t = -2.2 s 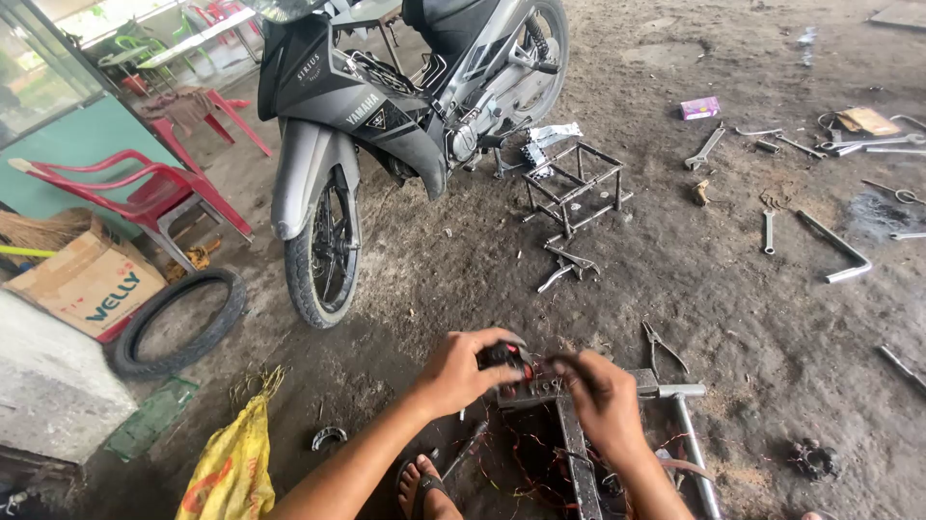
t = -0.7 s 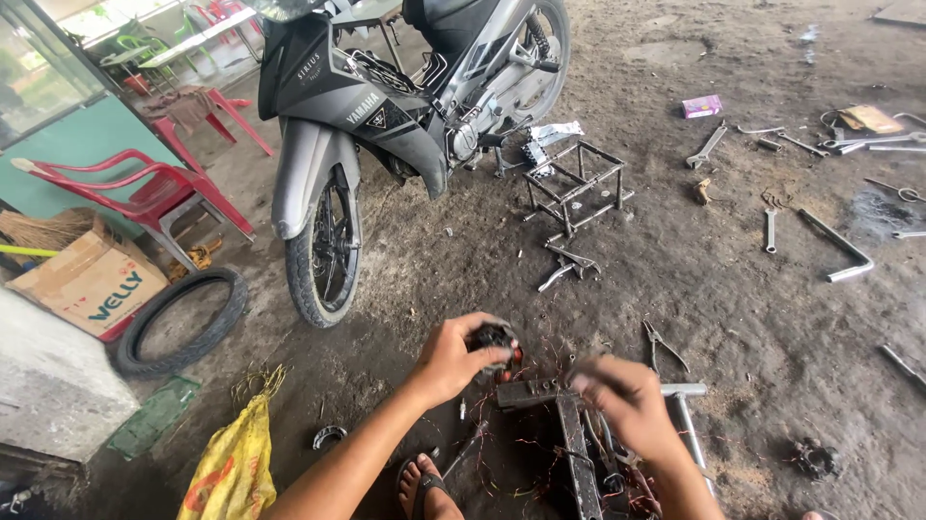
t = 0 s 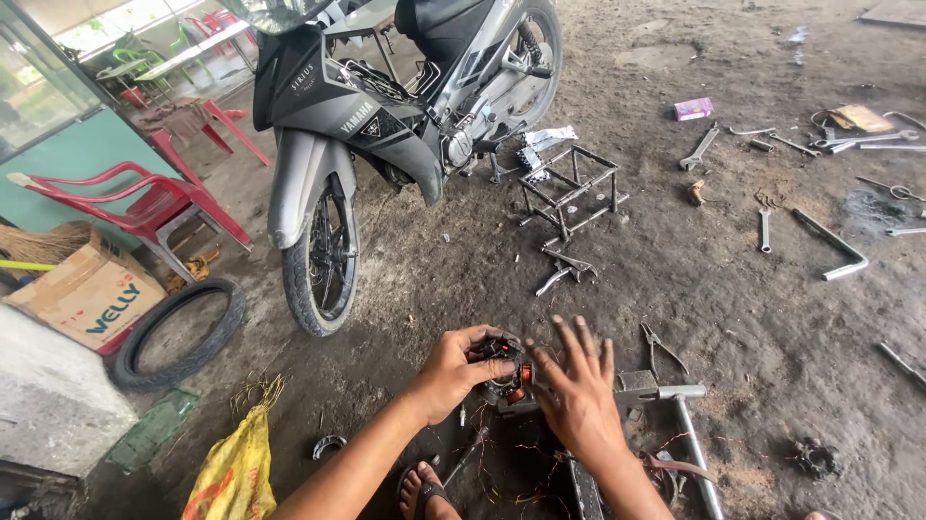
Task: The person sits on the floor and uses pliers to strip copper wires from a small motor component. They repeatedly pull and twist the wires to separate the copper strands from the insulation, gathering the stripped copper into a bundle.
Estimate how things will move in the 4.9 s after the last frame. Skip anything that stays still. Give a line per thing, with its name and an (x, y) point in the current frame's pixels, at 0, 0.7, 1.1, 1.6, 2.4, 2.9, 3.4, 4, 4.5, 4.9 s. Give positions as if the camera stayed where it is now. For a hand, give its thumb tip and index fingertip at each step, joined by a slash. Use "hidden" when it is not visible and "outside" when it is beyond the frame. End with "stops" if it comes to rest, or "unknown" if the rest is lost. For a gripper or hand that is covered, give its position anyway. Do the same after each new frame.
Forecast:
black motor stator with copper coils: (501, 367) (497, 359) (475, 340) (490, 351) (486, 349) (496, 353) (514, 392) (498, 372) (491, 367) (494, 357)
thin copper wire strand: (538, 384) (540, 399) (524, 413) (540, 381) (520, 411) (556, 387) (576, 356) (588, 364) (563, 369) (516, 395)
left hand: (513, 368)/(516, 346) (510, 365)/(507, 345) (489, 338)/(483, 318) (499, 347)/(497, 332) (497, 339)/(496, 328) (506, 340)/(508, 333) (527, 400)/(537, 374) (511, 374)/(516, 357) (505, 366)/(499, 352) (502, 348)/(503, 342)
right hand: (531, 385)/(531, 340) (557, 408)/(544, 392) (544, 428)/(525, 414) (546, 406)/(555, 346) (531, 423)/(523, 412) (565, 399)/(556, 391) (597, 352)/(593, 342) (618, 366)/(614, 355) (572, 373)/(599, 315) (529, 415)/(516, 393)

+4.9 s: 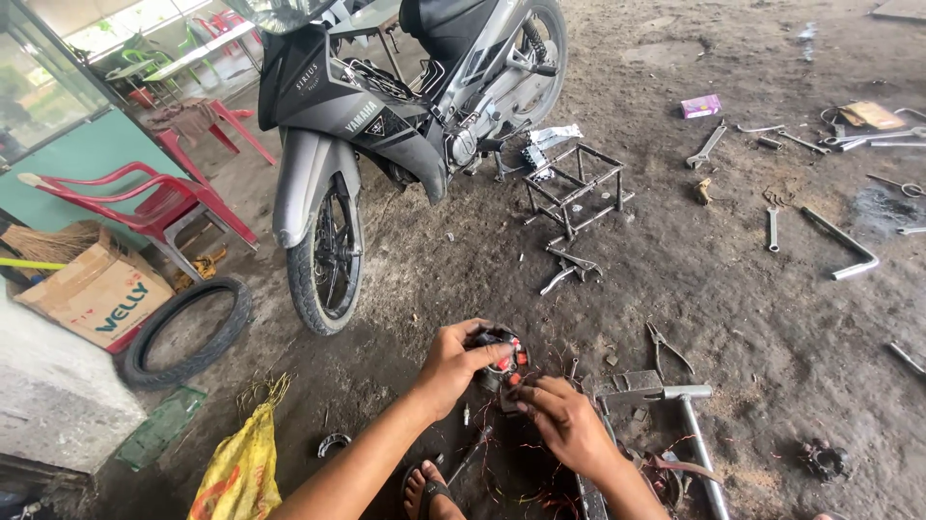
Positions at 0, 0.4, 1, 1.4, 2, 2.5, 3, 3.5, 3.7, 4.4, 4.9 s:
black motor stator with copper coils: (499, 357) (499, 360) (489, 358) (503, 365) (506, 353) (485, 338) (505, 357) (487, 350) (506, 370) (507, 360) (500, 368)
thin copper wire strand: (521, 394) (545, 397) (578, 373) (553, 380) (554, 373) (559, 402) (535, 379) (546, 393) (575, 356) (550, 368) (580, 355)
left hand: (507, 348)/(508, 342) (511, 354)/(510, 343) (506, 360)/(504, 346) (513, 360)/(513, 348) (514, 351)/(517, 332) (495, 330)/(494, 320) (517, 352)/(512, 337) (503, 355)/(498, 341) (513, 369)/(516, 354) (521, 364)/(519, 342) (512, 371)/(515, 351)
right hand: (534, 415)/(521, 392) (563, 410)/(551, 396) (606, 380)/(592, 379) (553, 383)/(563, 332) (565, 384)/(552, 372) (572, 423)/(559, 418) (538, 389)/(532, 376) (557, 407)/(547, 398) (601, 360)/(594, 350) (560, 378)/(553, 364) (604, 358)/(597, 346)

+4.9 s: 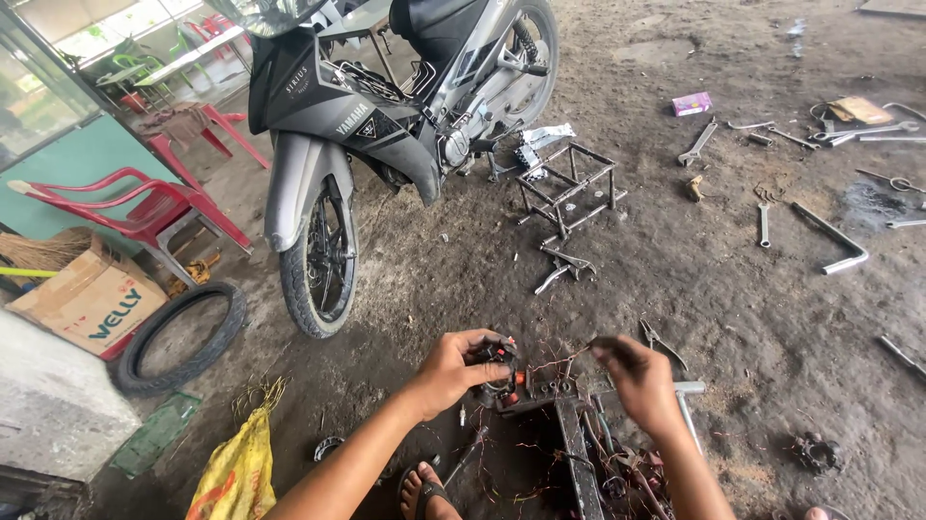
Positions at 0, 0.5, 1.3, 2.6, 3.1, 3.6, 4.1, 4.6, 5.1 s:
black motor stator with copper coils: (496, 370) (504, 359) (496, 357) (504, 367) (511, 385) (510, 377) (498, 362) (487, 358) (499, 360)
thin copper wire strand: (576, 354) (535, 378) (556, 390) (557, 390) (557, 368) (569, 361) (529, 400) (538, 394) (538, 379)
left hand: (508, 373)/(511, 352) (518, 359)/(513, 338) (504, 353)/(507, 337) (515, 365)/(517, 345) (523, 394)/(530, 369) (519, 383)/(525, 358) (513, 367)/(508, 342) (503, 369)/(500, 344) (508, 356)/(508, 337)
right hand: (600, 357)/(592, 345) (534, 388)/(536, 361) (566, 399)/(556, 392) (560, 408)/(555, 398) (560, 370)/(558, 363) (579, 364)/(574, 357) (520, 420)/(527, 384) (546, 405)/(542, 406) (536, 395)/(543, 347)

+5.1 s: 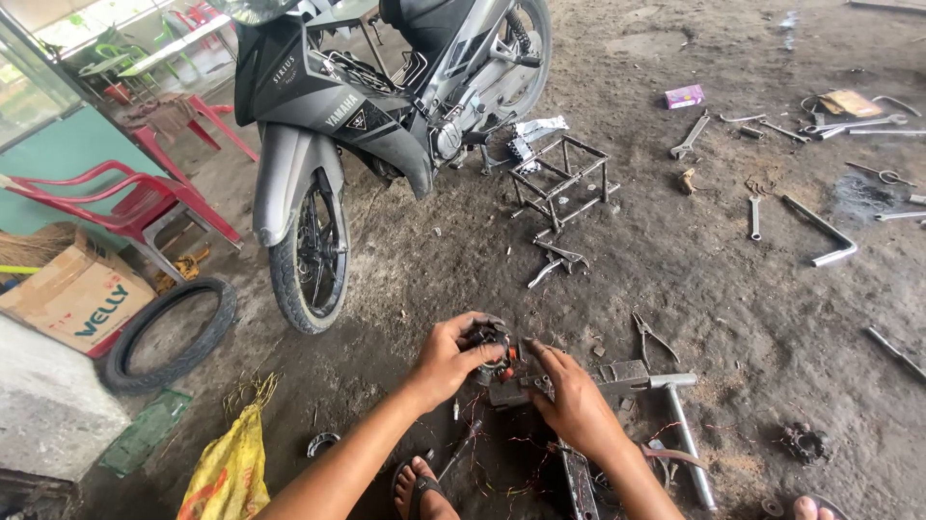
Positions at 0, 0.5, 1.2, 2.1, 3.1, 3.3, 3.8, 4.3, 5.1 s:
black motor stator with copper coils: (491, 354) (496, 358) (486, 354) (492, 377) (477, 346) (481, 365) (488, 360) (476, 344) (482, 351)
thin copper wire strand: (530, 373) (539, 373) (538, 376) (560, 356) (518, 397) (553, 357) (518, 386) (519, 389) (558, 358)
left hand: (500, 350)/(500, 331) (501, 358)/(506, 336) (499, 352)/(498, 335) (506, 389)/(507, 359) (488, 338)/(487, 324) (495, 375)/(495, 356) (499, 361)/(499, 339) (487, 338)/(487, 325) (489, 348)/(493, 328)
right hand: (528, 389)/(535, 341) (541, 385)/(537, 378) (535, 379)/(547, 326) (569, 359)/(566, 360) (522, 408)/(517, 395) (558, 359)/(551, 352) (518, 397)/(515, 360) (528, 403)/(518, 388) (568, 364)/(560, 352)

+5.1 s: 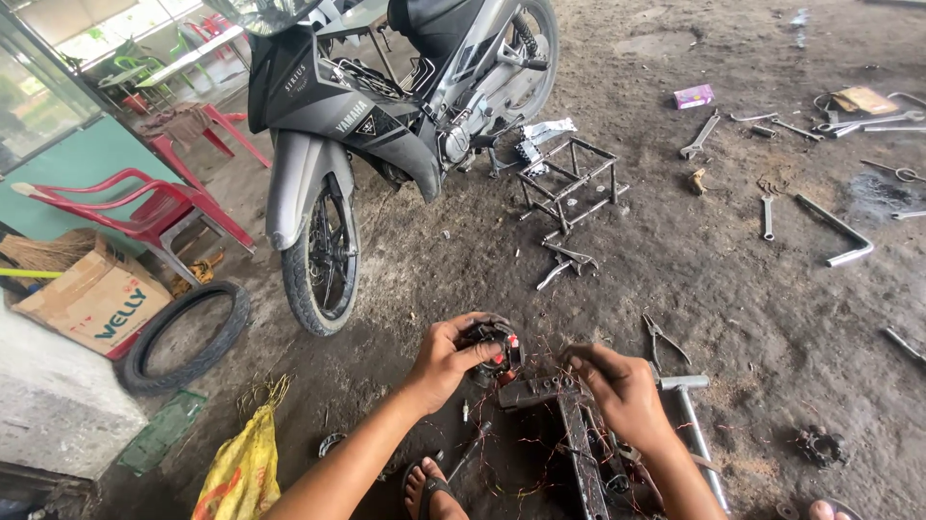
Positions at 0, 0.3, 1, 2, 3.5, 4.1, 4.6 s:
black motor stator with copper coils: (492, 351) (462, 329) (495, 352) (476, 336) (462, 334) (480, 348) (491, 347)
thin copper wire strand: (569, 358) (556, 374) (544, 360) (559, 354) (603, 354) (526, 383) (521, 394)
left hand: (499, 348)/(503, 328) (469, 318)/(470, 308) (507, 347)/(504, 334) (482, 320)/(484, 323) (473, 323)/(465, 322) (488, 335)/(490, 334) (497, 332)/(498, 331)
right hand: (578, 364)/(571, 353) (564, 385)/(555, 376) (548, 382)/(552, 341) (572, 374)/(570, 364) (600, 382)/(590, 385) (528, 414)/(530, 352) (515, 415)/(511, 409)

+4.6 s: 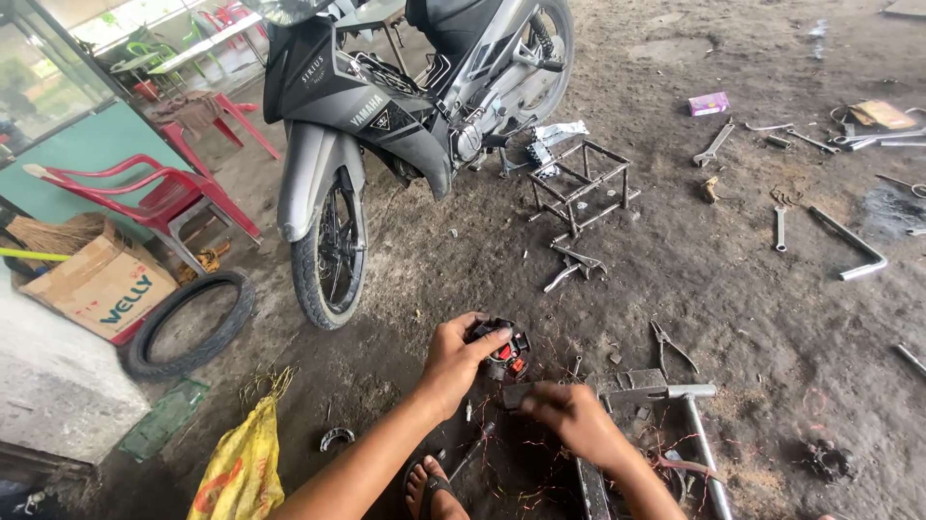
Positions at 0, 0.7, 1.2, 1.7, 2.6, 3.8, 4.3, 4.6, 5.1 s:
black motor stator with copper coils: (499, 348) (483, 346) (479, 329) (504, 350) (499, 351) (505, 358) (503, 352) (473, 326) (502, 343)
thin copper wire strand: (527, 396) (615, 342) (557, 385) (553, 386) (579, 351) (556, 362) (552, 380) (586, 405) (508, 404)
left hand: (506, 332)/(506, 332) (492, 335)/(484, 330) (481, 313)/(485, 313) (518, 341)/(507, 326) (509, 338)/(505, 334) (515, 345)/(512, 344) (513, 337)/(509, 337) (480, 310)/(470, 308) (511, 330)/(500, 318)
right hand: (521, 416)/(517, 411) (636, 337)/(621, 341) (560, 408)/(562, 366) (555, 398)/(551, 407) (605, 352)/(598, 355) (558, 366)/(557, 361) (558, 380)/(556, 372) (601, 401)/(595, 408) (596, 489)/(510, 388)

